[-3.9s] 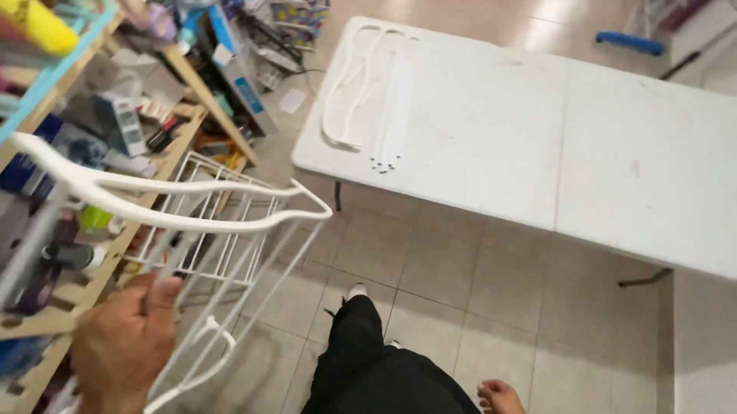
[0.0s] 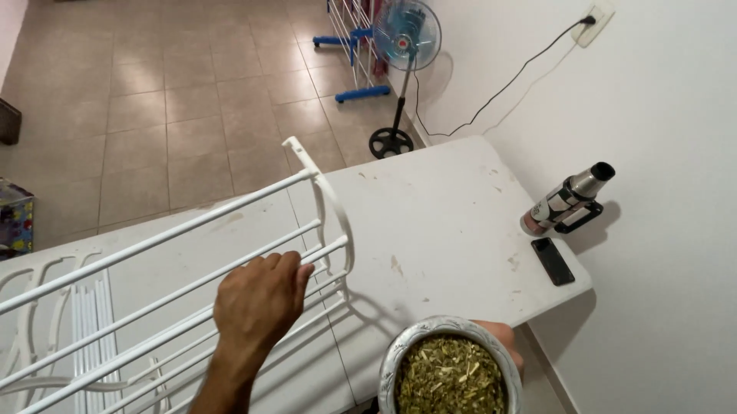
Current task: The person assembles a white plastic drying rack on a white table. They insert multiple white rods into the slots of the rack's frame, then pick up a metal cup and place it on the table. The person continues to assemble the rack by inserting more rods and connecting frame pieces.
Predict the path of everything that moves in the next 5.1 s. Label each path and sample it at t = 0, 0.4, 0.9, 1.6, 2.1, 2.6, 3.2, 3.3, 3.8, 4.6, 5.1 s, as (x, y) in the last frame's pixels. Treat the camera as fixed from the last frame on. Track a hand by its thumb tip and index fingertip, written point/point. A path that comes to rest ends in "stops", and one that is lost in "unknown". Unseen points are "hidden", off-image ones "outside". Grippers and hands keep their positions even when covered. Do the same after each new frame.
white plastic rack with rods: (161, 313) (133, 331) (165, 306) (260, 272) (238, 274) (173, 318) (212, 359) (241, 330) (94, 296) (49, 356) (3, 368)
metal-rimmed mate cup: (449, 374) (435, 411) (490, 410) (501, 274) (499, 276) (491, 274) stops
left hand: (308, 263)/(291, 277) (311, 268)/(294, 279) (314, 263)/(297, 275) (312, 279)/(291, 289) (319, 276)/(295, 293) (279, 307)/(278, 312) outside outside outside outside outside
right hand: (438, 334)/(446, 344) (450, 380)/(445, 380) (487, 409)/(490, 383) (495, 279)/(510, 274) (483, 289)/(510, 281) (427, 297)/(433, 273) (440, 311)/(410, 317) (446, 303)/(413, 302) outside/(197, 399) outside outside

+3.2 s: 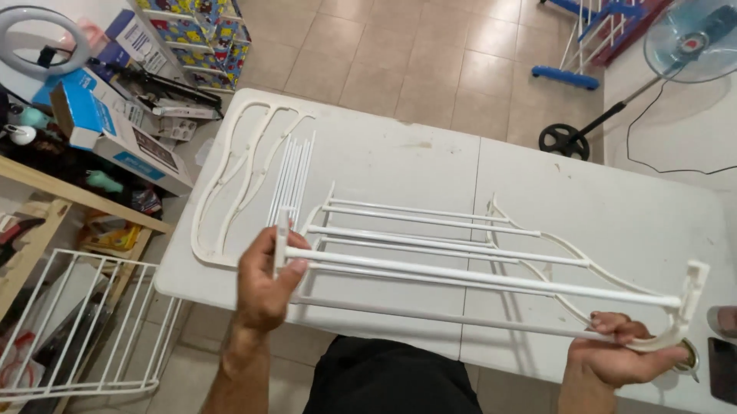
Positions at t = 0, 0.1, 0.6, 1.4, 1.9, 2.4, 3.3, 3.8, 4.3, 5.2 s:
white plastic rack with rods: (466, 270) (478, 259) (422, 171) (470, 213) (457, 206) (439, 197) (406, 193) (406, 201) (399, 173) (390, 171)
white rod: hidden hidden hidden hidden hidden hidden (542, 237) (592, 288) (544, 276) (586, 291)
left hand: (303, 263)/(305, 247) (339, 267)/(333, 260) (465, 344)/(455, 314) (433, 322)/(415, 293) (430, 312)/(406, 293) (422, 300)/(391, 283) (441, 222)/(425, 195) (401, 301)/(373, 268) (433, 249)/(400, 234) (456, 172)/(411, 175)
right hand: (679, 359)/(620, 340) (657, 350)/(611, 326) (458, 328)/(444, 293) (456, 305)/(447, 286) (456, 289)/(462, 285) (475, 309)/(505, 298) (381, 301)/(392, 285) (411, 295)/(415, 301) (414, 244)/(407, 243) (432, 174)/(428, 210)

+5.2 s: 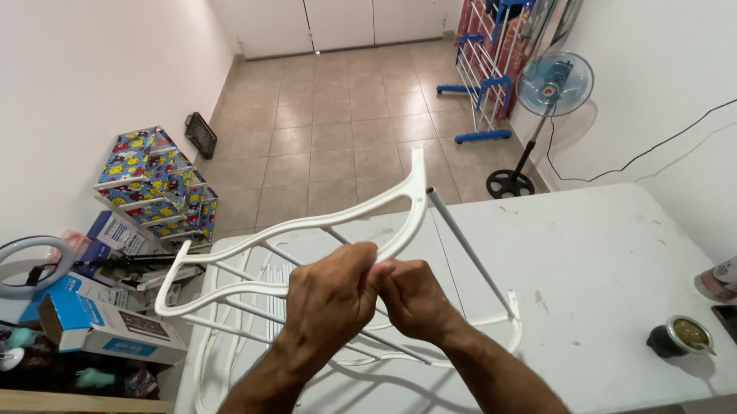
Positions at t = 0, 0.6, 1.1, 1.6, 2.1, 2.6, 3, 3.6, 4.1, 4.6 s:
white plastic rack with rods: (346, 282) (323, 244) (349, 248) (349, 249) (365, 277) (356, 306) (390, 353) (383, 365) (385, 363) (380, 313)
white rod: (472, 323) (458, 287) (466, 353) (479, 363) (478, 388) stops
left hand: (385, 268)/(361, 279) (342, 199)/(337, 199) (346, 236)/(331, 244) (333, 255)/(321, 259) (411, 336)/(393, 321) (386, 305)/(376, 275) (388, 340)/(359, 330) (382, 355)/(355, 343) (388, 358)/(354, 342) (371, 294)/(349, 294)
right hand: (376, 273)/(389, 299) (476, 291)/(465, 284) (418, 403)/(417, 407) (441, 395)/(438, 379) (459, 298)/(458, 288) (370, 288)/(376, 293) (406, 321)/(392, 350) (398, 352)/(407, 363) (391, 353)/(422, 354) (370, 293)/(372, 285)

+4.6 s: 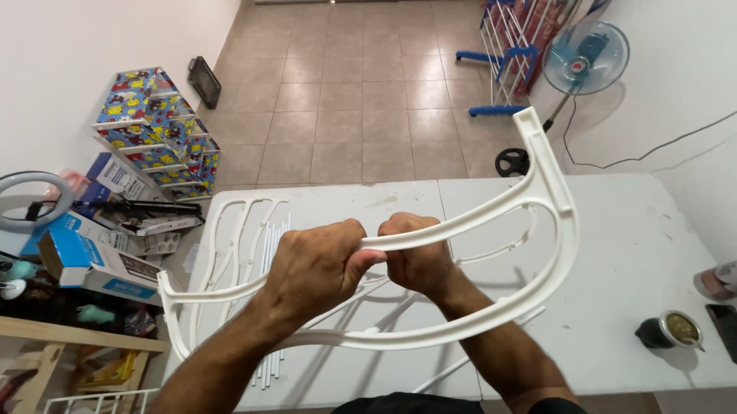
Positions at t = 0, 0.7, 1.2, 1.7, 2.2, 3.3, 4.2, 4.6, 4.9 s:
white plastic rack with rods: (386, 276) (406, 244) (427, 267) (382, 185) (392, 225) (426, 201) (452, 200) (443, 194) (445, 177)
left hand: (379, 256)/(355, 254) (309, 250)/(291, 251) (308, 261)/(296, 257) (270, 194)/(245, 211) (308, 183)/(294, 175) (338, 220)/(338, 227) (352, 261)/(351, 252) (333, 248)/(333, 242) (315, 229)/(318, 235)
right hand: (378, 255)/(378, 247) (320, 253)/(325, 251) (316, 270)/(326, 278) (305, 243)/(314, 225) (316, 277)/(340, 276) (337, 232)/(363, 233) (342, 262)/(365, 275) (325, 251)/(343, 255) (332, 232)/(352, 234)

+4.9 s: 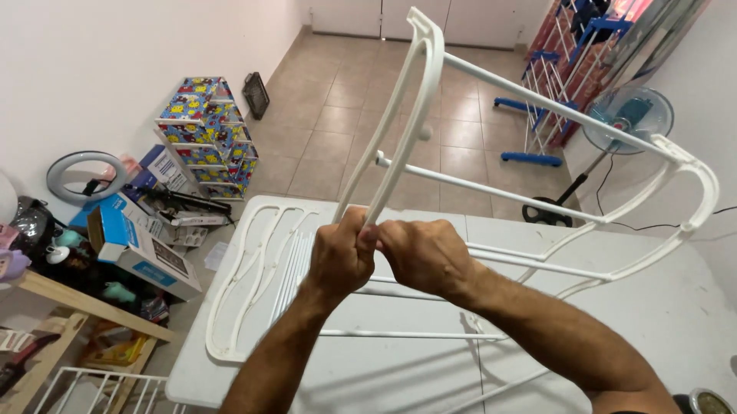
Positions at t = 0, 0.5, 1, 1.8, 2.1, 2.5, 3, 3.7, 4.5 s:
white plastic rack with rods: (495, 213) (492, 205) (511, 228) (433, 193) (487, 234) (500, 233) (477, 211) (471, 193) (461, 211)
left hand: (372, 238)/(368, 246) (370, 243)/(367, 242) (377, 270)/(379, 257) (332, 214)/(336, 225) (314, 258)/(344, 245) (340, 263)/(345, 268) (306, 222)/(314, 235) (284, 200)/(290, 214) (327, 225)/(328, 212)
right hand: (378, 247)/(395, 252) (375, 243)/(391, 257) (379, 260)/(386, 288) (376, 281)/(373, 273) (350, 251)/(352, 255) (343, 263)/(360, 284) (333, 235)/(348, 233) (334, 241)/(346, 235) (362, 278)/(379, 281)

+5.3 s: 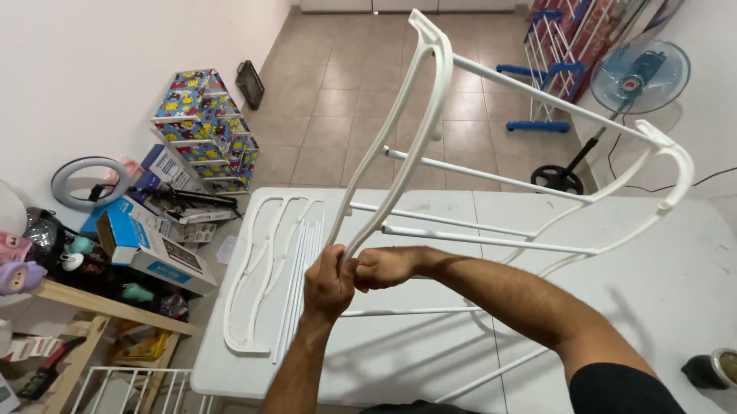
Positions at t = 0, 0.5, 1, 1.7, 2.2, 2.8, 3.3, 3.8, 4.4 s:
white plastic rack with rods: (489, 195) (451, 154) (502, 195) (503, 184) (489, 162) (504, 212) (491, 212) (460, 190) (438, 208)
left hand: (355, 264)/(347, 263) (318, 217)/(322, 239) (326, 234)/(323, 248) (331, 227)/(326, 245) (323, 202)/(333, 222) (365, 249)/(361, 263) (369, 262)/(366, 276) (331, 238)/(341, 256) (344, 253)/(347, 276)
right hand: (350, 275)/(369, 294) (331, 239)/(351, 244) (328, 250)/(354, 259) (331, 243)/(353, 263) (344, 229)/(357, 227) (363, 265)/(389, 273) (369, 278)/(385, 293) (376, 278)/(388, 269) (415, 322)/(420, 306)

